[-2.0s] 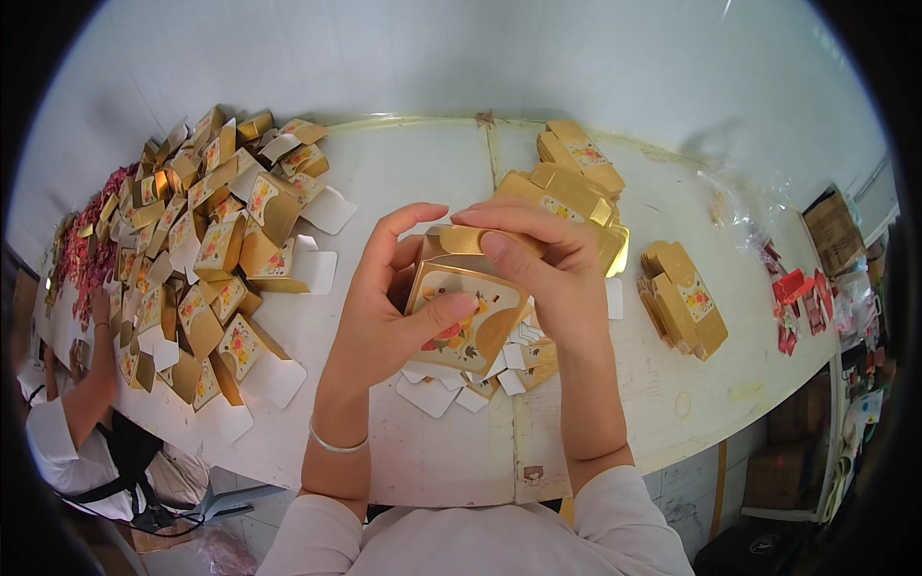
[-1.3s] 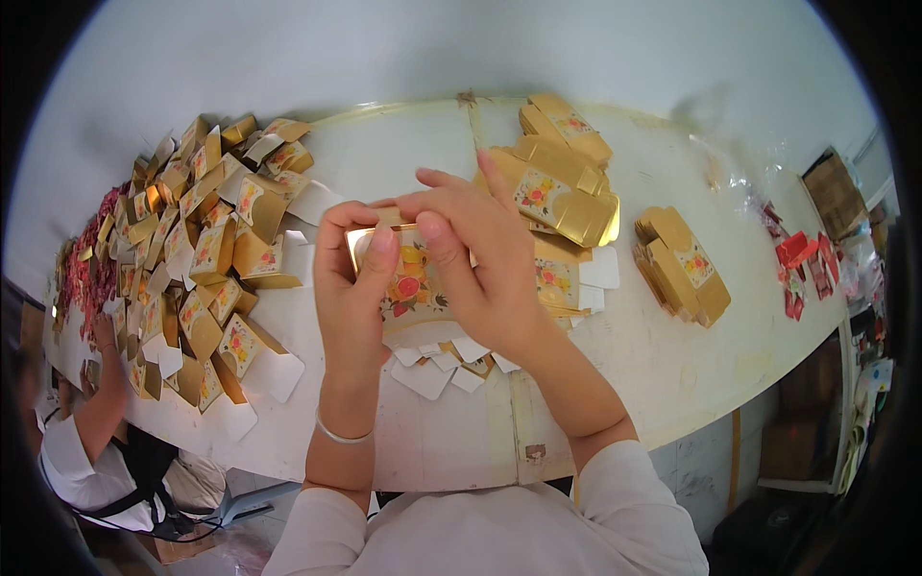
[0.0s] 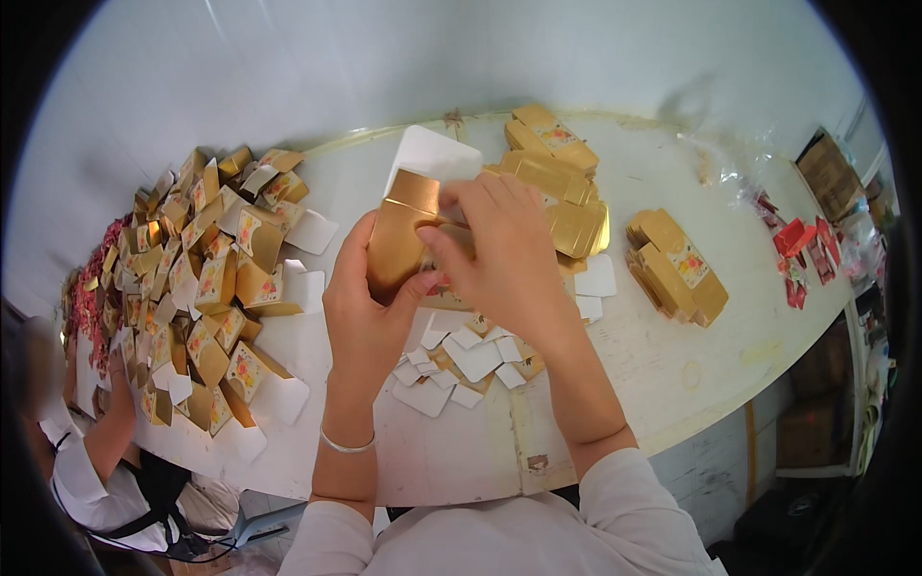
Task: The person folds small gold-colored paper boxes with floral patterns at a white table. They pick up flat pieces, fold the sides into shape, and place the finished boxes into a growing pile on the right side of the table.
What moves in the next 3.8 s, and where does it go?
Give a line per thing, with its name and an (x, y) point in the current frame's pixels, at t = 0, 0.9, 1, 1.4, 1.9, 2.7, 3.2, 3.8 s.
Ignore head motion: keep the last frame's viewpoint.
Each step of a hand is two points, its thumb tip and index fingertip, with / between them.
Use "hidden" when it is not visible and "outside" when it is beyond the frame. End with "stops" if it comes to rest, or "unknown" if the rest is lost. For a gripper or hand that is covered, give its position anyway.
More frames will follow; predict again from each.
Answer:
gold floral paper box: (418, 238) (417, 291) (407, 295) (403, 296) (390, 299) hidden hidden hidden
gold floral paper box: hidden hidden hidden hidden hidden (477, 292) (410, 236) (422, 263)
left hand: (436, 268)/(383, 212) (413, 283)/(367, 237) (400, 277)/(358, 233) (406, 283)/(359, 229) (391, 266)/(368, 213) (482, 302)/(442, 248) (431, 256)/(387, 208) (426, 274)/(353, 208)
right hand: (436, 233)/(451, 225) (452, 238)/(424, 196) (446, 241)/(409, 210) (419, 248)/(395, 226) (410, 259)/(389, 242) (520, 229)/(526, 199) (427, 222)/(442, 203) (483, 175)/(466, 159)

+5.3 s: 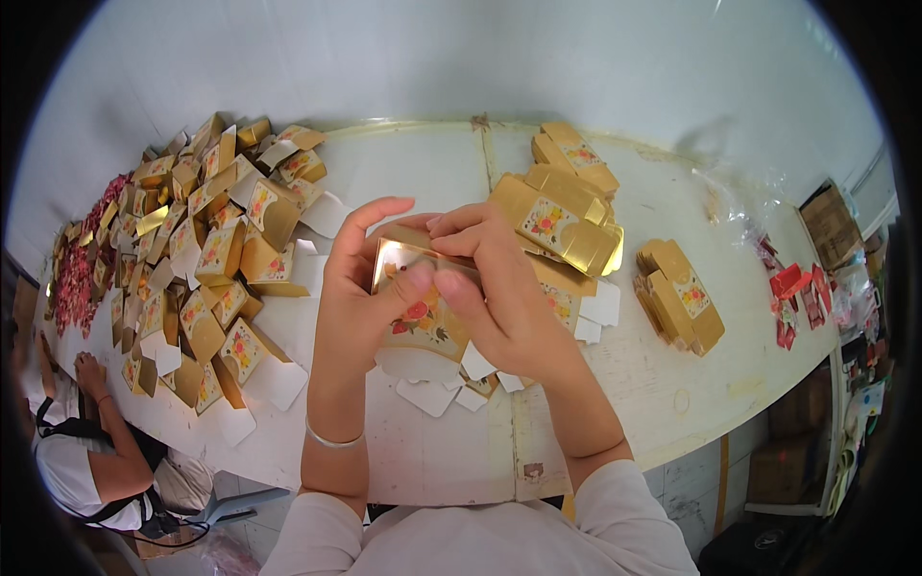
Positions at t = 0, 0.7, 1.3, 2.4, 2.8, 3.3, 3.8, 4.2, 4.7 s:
gold floral paper box: (425, 300) (149, 205) stops
gold floral paper box: hidden (592, 305) (500, 322) (511, 236) (513, 277) (475, 296) (454, 297) (434, 276) hidden
left hand: (444, 272)/(411, 207) (446, 300)/(433, 238) (468, 352)/(453, 295) (479, 279)/(418, 190) (474, 279)/(450, 235) (446, 269)/(423, 198) (439, 269)/(427, 199) (363, 256)/(351, 235) (485, 327)/(463, 258)
right hand: (442, 272)/(428, 244) (716, 255)/(685, 225) (744, 295)/(723, 271) (458, 262)/(465, 250) (513, 212)/(486, 185) (492, 255)/(459, 239) (476, 247)/(452, 225) (525, 232)/(531, 206) (604, 236)/(590, 202)

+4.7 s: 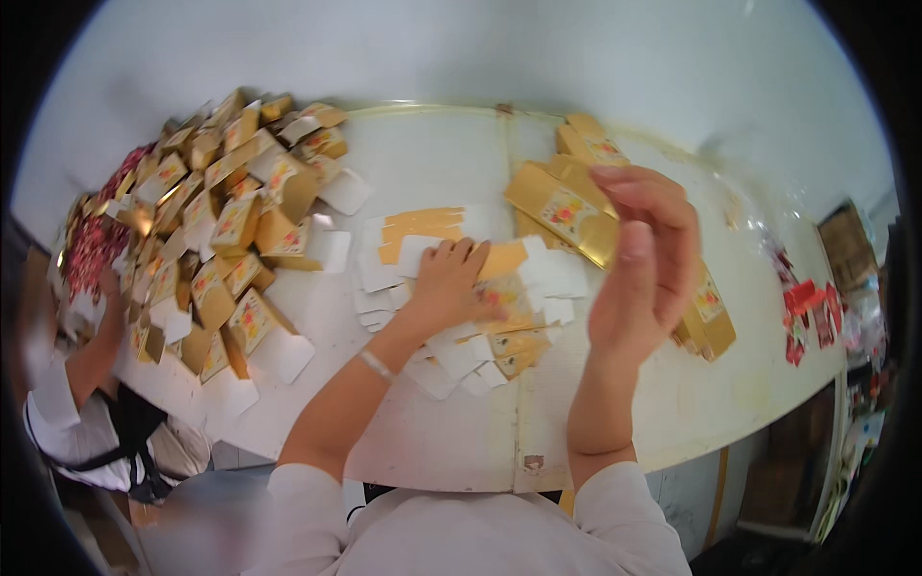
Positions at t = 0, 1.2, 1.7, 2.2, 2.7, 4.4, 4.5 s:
gold floral paper box: (490, 292) (478, 229) (472, 266) (471, 271) (444, 276) hidden hidden
left hand: (500, 314)/(484, 243) (480, 253)/(432, 159) (463, 242)/(431, 179) (473, 256)/(459, 179) (453, 240)/(437, 183) (481, 252)/(455, 193) (479, 241)/(450, 181)
right hand: (632, 224)/(621, 190) (579, 177)/(579, 139) (512, 233)/(481, 212) (500, 230)/(483, 204) (472, 240)/(453, 216) (558, 252)/(563, 231) (551, 229)/(559, 211)

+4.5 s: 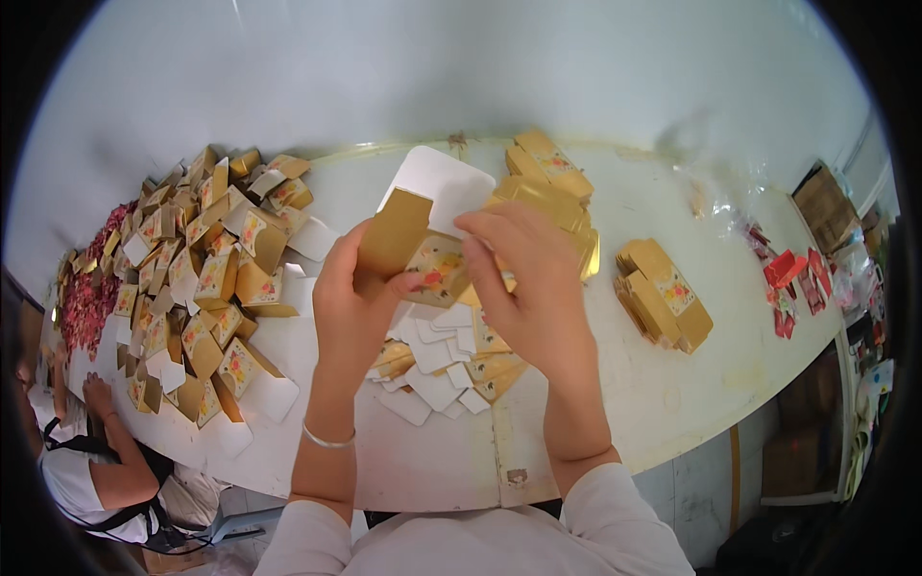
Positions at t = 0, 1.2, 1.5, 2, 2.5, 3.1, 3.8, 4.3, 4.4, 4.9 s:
gold floral paper box: (425, 256) (395, 314) (400, 313) (393, 319) (402, 316) (379, 312) hidden hidden hidden hidden
gold floral paper box: hidden hidden hidden hidden hidden hidden hidden (429, 290) (411, 262) (414, 261)
left hand: (418, 277)/(383, 227) (389, 286)/(348, 229) (409, 296)/(384, 241) (397, 290)/(371, 235) (411, 310)/(377, 230) (364, 265)/(362, 249) (478, 344)/(455, 264) (429, 306)/(406, 259) (406, 276)/(366, 237) (429, 291)/(380, 222)
right hand: (467, 257)/(471, 240) (422, 267)/(394, 237) (414, 265)/(393, 250) (421, 267)/(386, 251) (419, 265)/(395, 245) (409, 271)/(395, 264) (535, 233)/(512, 192) (573, 215)/(551, 192) (494, 227)/(489, 211) (395, 289)/(404, 278)

